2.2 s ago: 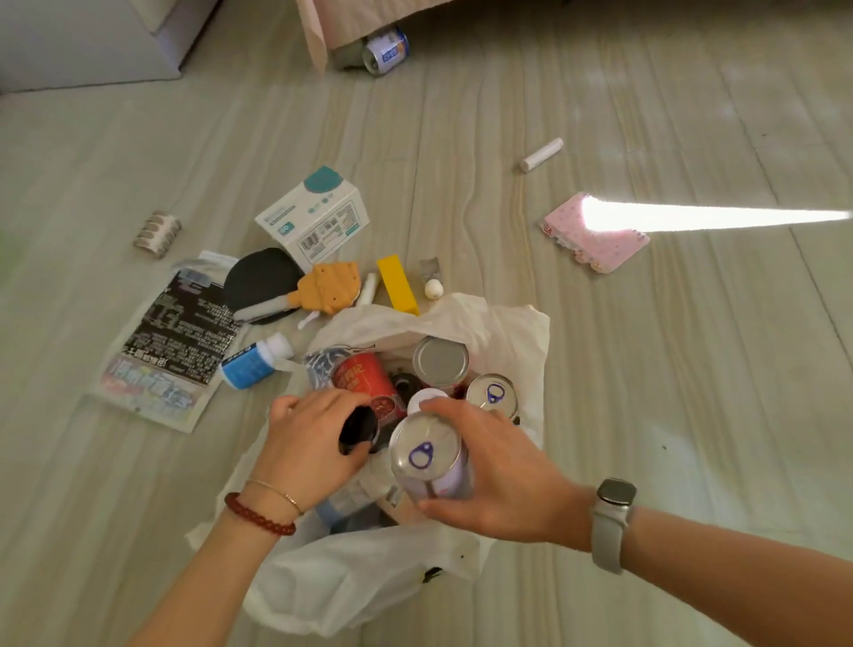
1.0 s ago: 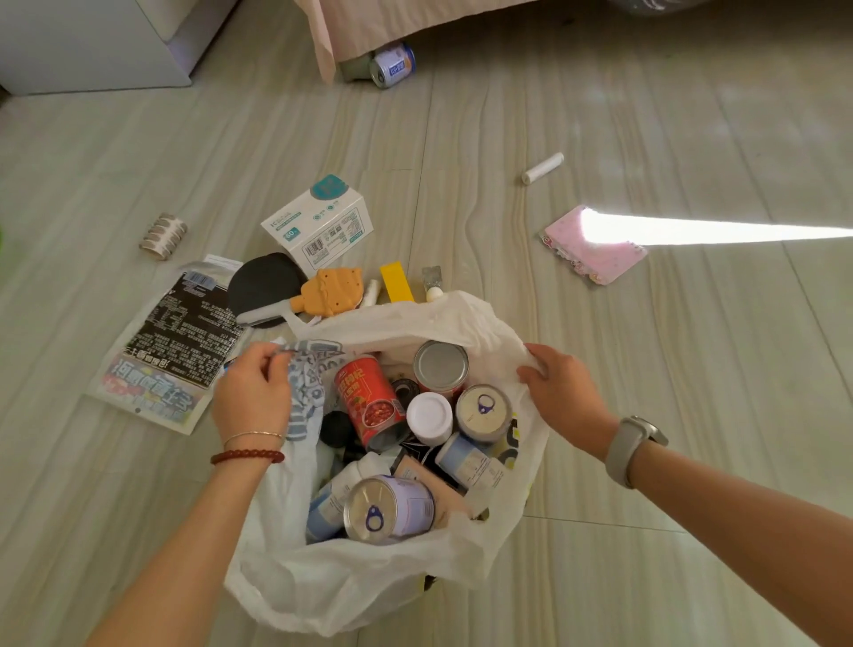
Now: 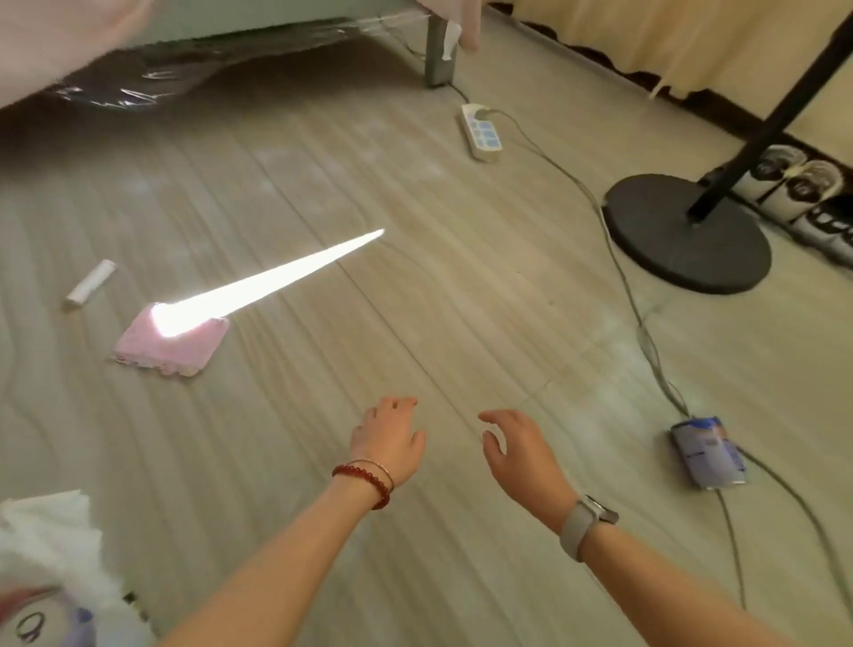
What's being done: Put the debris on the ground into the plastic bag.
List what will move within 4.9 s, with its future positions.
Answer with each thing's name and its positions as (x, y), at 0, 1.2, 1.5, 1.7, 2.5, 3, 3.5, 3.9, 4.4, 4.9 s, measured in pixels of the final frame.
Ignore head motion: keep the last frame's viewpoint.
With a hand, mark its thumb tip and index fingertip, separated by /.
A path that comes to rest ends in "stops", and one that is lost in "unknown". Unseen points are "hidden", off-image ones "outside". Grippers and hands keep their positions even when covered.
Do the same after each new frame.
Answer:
white plastic bag: (60, 574) (60, 574) (60, 574) (60, 574) (60, 574) (60, 574) outside outside outside outside
blue and lavender can: (708, 452) (323, 384) (245, 399) (239, 397) (241, 408) outside outside outside outside outside
pink spiral notebook: (172, 340) (172, 340) (172, 340) (172, 340) (182, 401) outside outside stops
left hand: (421, 426)/(413, 392) (216, 414)/(210, 389) (164, 384)/(127, 355) (199, 375)/(167, 347) (133, 387)/(128, 378) outside outside outside outside outside
right hand: (484, 431)/(478, 411) (323, 408)/(339, 361) (265, 426)/(280, 380) (260, 427)/(279, 380) (259, 432)/(281, 383) (22, 511)/(57, 479) outside outside outside outside

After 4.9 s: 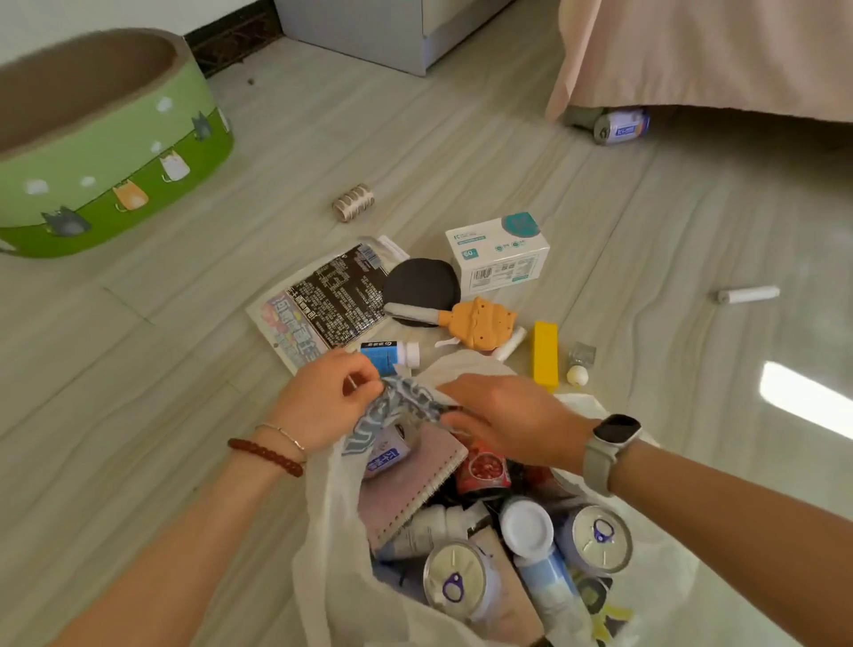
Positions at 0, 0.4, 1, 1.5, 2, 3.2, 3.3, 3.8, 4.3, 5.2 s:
white plastic bag: (486, 520) (472, 507) (472, 507) (472, 507) (472, 507) (453, 510) (447, 508) (455, 502) stops
blue bottle with white cap: (388, 356) (388, 356) (393, 325) (499, 430) (405, 509) hidden hidden hidden (377, 470) hidden
yellow box: (545, 354) (545, 354) (541, 337) (544, 347) (485, 473) (393, 464) stops
orange ice-cream-shaped toy: (477, 324) (477, 324) (477, 324) (477, 324) (477, 324) (477, 324) (477, 324) (492, 324) (516, 283) (481, 467)
small glass bottle with round white cap: (580, 363) (580, 363) (580, 363) (580, 363) (580, 363) (580, 363) (580, 363) (580, 363) (577, 344) (555, 381)
left hand: (380, 379)/(380, 388) (407, 316)/(408, 318) (414, 326)/(405, 311) (521, 471)/(514, 398) (418, 459)/(423, 443) (402, 362)/(400, 373) (422, 317)/(423, 317) (500, 346)/(496, 290) (544, 311)/(528, 242) (486, 492)/(456, 471)
right hand: (436, 408)/(429, 385) (530, 325)/(534, 314) (535, 337)/(554, 312) (558, 345)/(541, 316) (514, 503)/(502, 464) (494, 404)/(482, 399) (520, 385)/(506, 391) (556, 364)/(578, 336) (573, 352)/(576, 320) (559, 399)/(551, 346)

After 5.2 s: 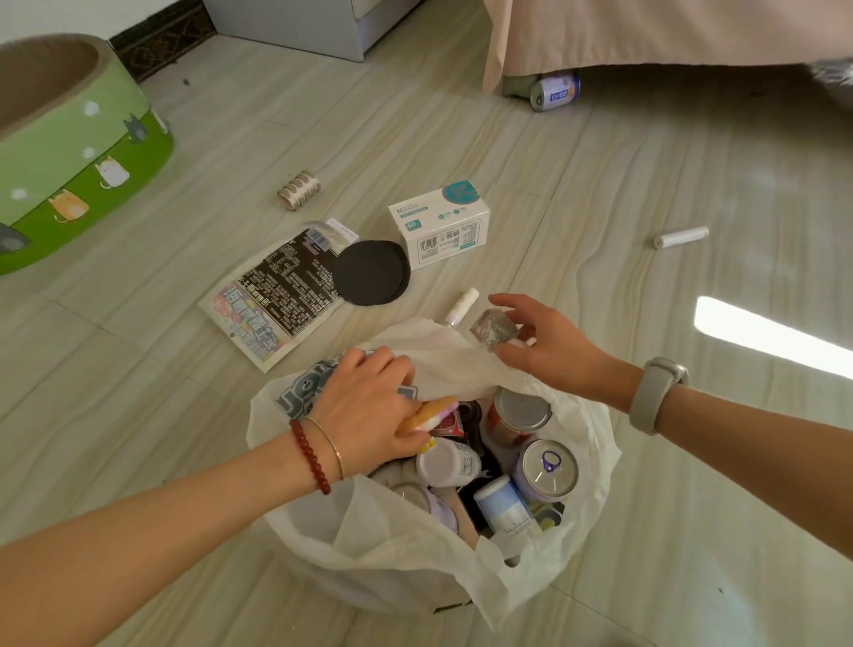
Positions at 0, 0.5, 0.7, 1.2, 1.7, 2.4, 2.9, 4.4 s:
white plastic bag: (433, 474) (433, 474) (433, 474) (433, 474) (433, 474) (433, 474) (433, 474) (413, 467)
orange ice-cream-shaped toy: (426, 415) (399, 398) (402, 397) (396, 377) stops
small glass bottle with round white cap: (493, 330) (468, 408) (476, 396) (476, 396) (476, 396) (476, 396) hidden hidden
black round pad: (371, 272) (371, 272) (371, 272) (371, 272) (377, 278) (372, 287) (416, 454) (438, 396)
small white and clear tube: (460, 310) (460, 310) (460, 310) (460, 310) (458, 312) (486, 270) (478, 403) hidden
left hand: (429, 434)/(404, 422) (403, 391)/(401, 335) (426, 395)/(417, 336) (371, 292)/(357, 273) (383, 279)/(383, 229) (362, 260)/(359, 229) (415, 430)/(423, 397) (460, 338)/(458, 320)
right hand: (491, 341)/(481, 294) (475, 404)/(461, 385) (479, 343)/(462, 321) (468, 316)/(443, 304) (459, 306)/(458, 311) (475, 250)/(478, 211) (465, 390)/(451, 368) (499, 359)/(501, 356)

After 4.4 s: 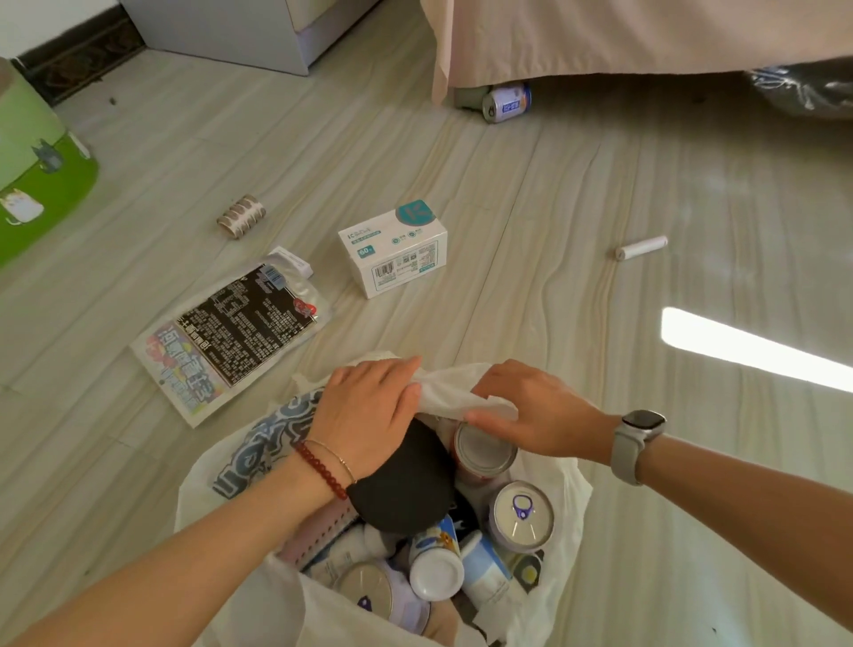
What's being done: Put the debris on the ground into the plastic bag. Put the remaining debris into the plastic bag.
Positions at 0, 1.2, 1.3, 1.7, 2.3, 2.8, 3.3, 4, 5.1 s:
white plastic bag: (386, 507) (411, 490) (411, 490) (411, 490) (414, 499) (386, 492) (366, 489) (377, 493) (364, 493)
white and teal box: (393, 248) (381, 250) (376, 253) (382, 438) (375, 484) (339, 482) (249, 493) (261, 490) (261, 490)
left hand: (417, 385)/(417, 360) (391, 272)/(344, 235) (382, 279)/(332, 222) (365, 514)/(356, 372) outside/(406, 600) (278, 580)/(259, 578) (263, 567)/(245, 549) (292, 525)/(284, 526) unknown
right hand: (464, 405)/(467, 396) (474, 352)/(471, 312) (464, 313)/(466, 298) (401, 495)/(356, 387) (412, 547)/(381, 427) (371, 539)/(343, 416) (264, 529)/(257, 497) (413, 525)/(412, 513) unknown

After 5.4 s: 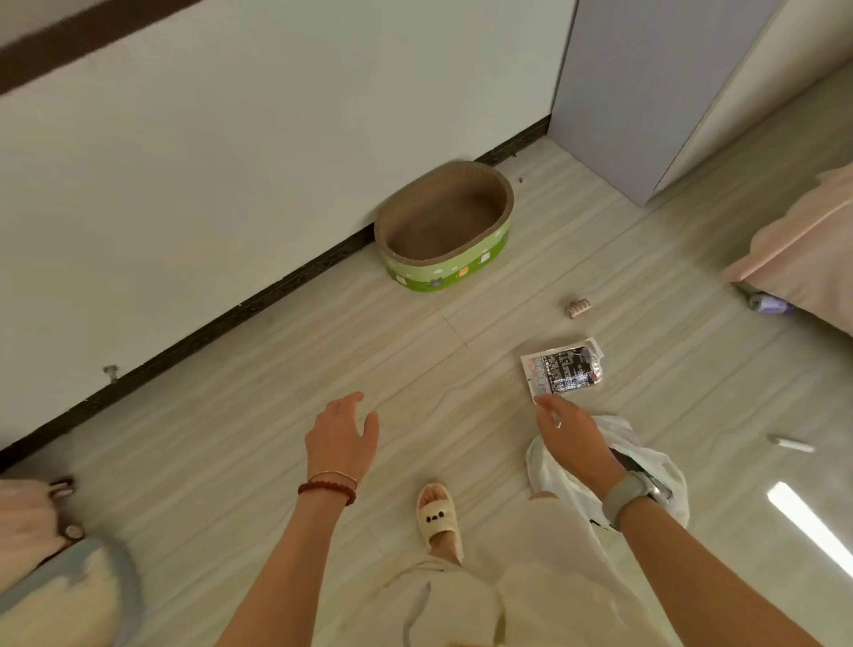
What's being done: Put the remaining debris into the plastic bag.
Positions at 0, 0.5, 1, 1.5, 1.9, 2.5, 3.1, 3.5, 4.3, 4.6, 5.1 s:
white plastic bag: (613, 474) (613, 474) (613, 474) (613, 474) (613, 474) (613, 474) (613, 474) (613, 474) (582, 455) (583, 457) (591, 450)
beige hair claw clip: (577, 308) (577, 308) (577, 308) (577, 308) (577, 308) (607, 329) (670, 392) (647, 457) hidden hidden hidden
black printed snack packet: (562, 370) (562, 370) (562, 370) (562, 370) (562, 370) (566, 375) (631, 420) (641, 494) (638, 500) (623, 492) (622, 454)
left hand: (372, 409)/(361, 392) (419, 238)/(416, 230) (575, 122)/(575, 127) (633, 190)/(635, 197) (588, 283)/(595, 283) (604, 333)/(623, 328) (669, 398)/(695, 396) (646, 461)/(664, 465) (640, 461)/(648, 456) (641, 453)/(636, 452) (648, 439)/(643, 433)
right hand: (540, 411)/(533, 398) (546, 250)/(545, 251) (641, 155)/(637, 162) (637, 246)/(634, 256) (578, 327)/(586, 339) (574, 355)/(590, 360) (650, 435)/(642, 426) (633, 492)/(637, 493) (624, 502)/(628, 501) (609, 493)/(618, 511) (613, 443)/(631, 462)

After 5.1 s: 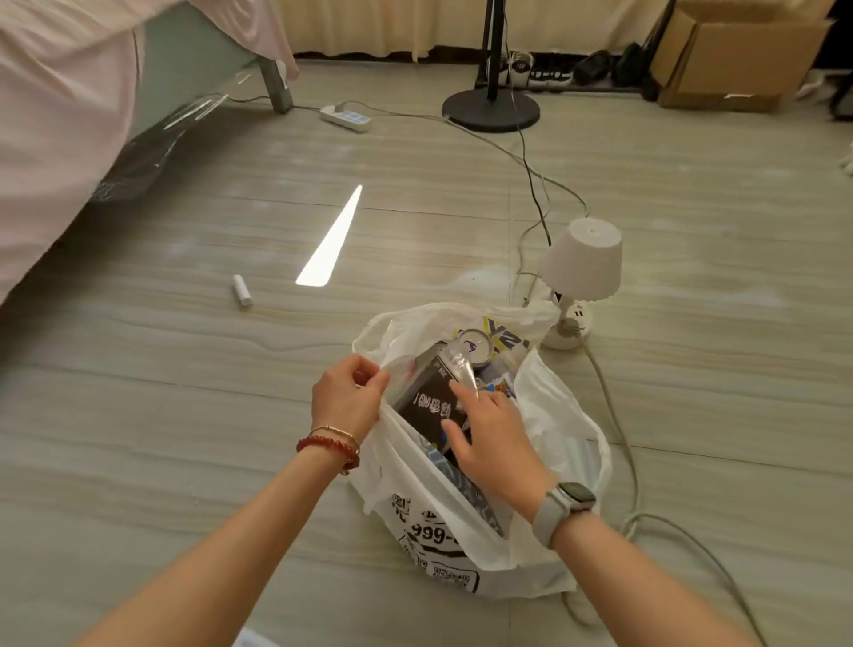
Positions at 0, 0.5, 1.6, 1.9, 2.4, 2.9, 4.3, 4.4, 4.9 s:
white plastic bag: (477, 451) (486, 451) (473, 446) (473, 446) (498, 454) (483, 454) (483, 454) (483, 454) hidden
flat white package with barcode: (256, 639) (256, 639) outside (278, 530) (467, 388) (431, 418) hidden hidden hidden
left hand: (386, 367)/(387, 376) (379, 386)/(382, 385) outside/(151, 630) (174, 546)/(167, 517) (412, 405)/(402, 418) (360, 440)/(353, 419) outside outside (23, 402)/outside
right hand: (443, 418)/(449, 369) (451, 397)/(445, 356) outside (287, 557)/(284, 510) (469, 372)/(481, 352) (446, 407)/(451, 376) (77, 138)/(104, 154) (132, 208)/(157, 212) (214, 314)/(224, 306)

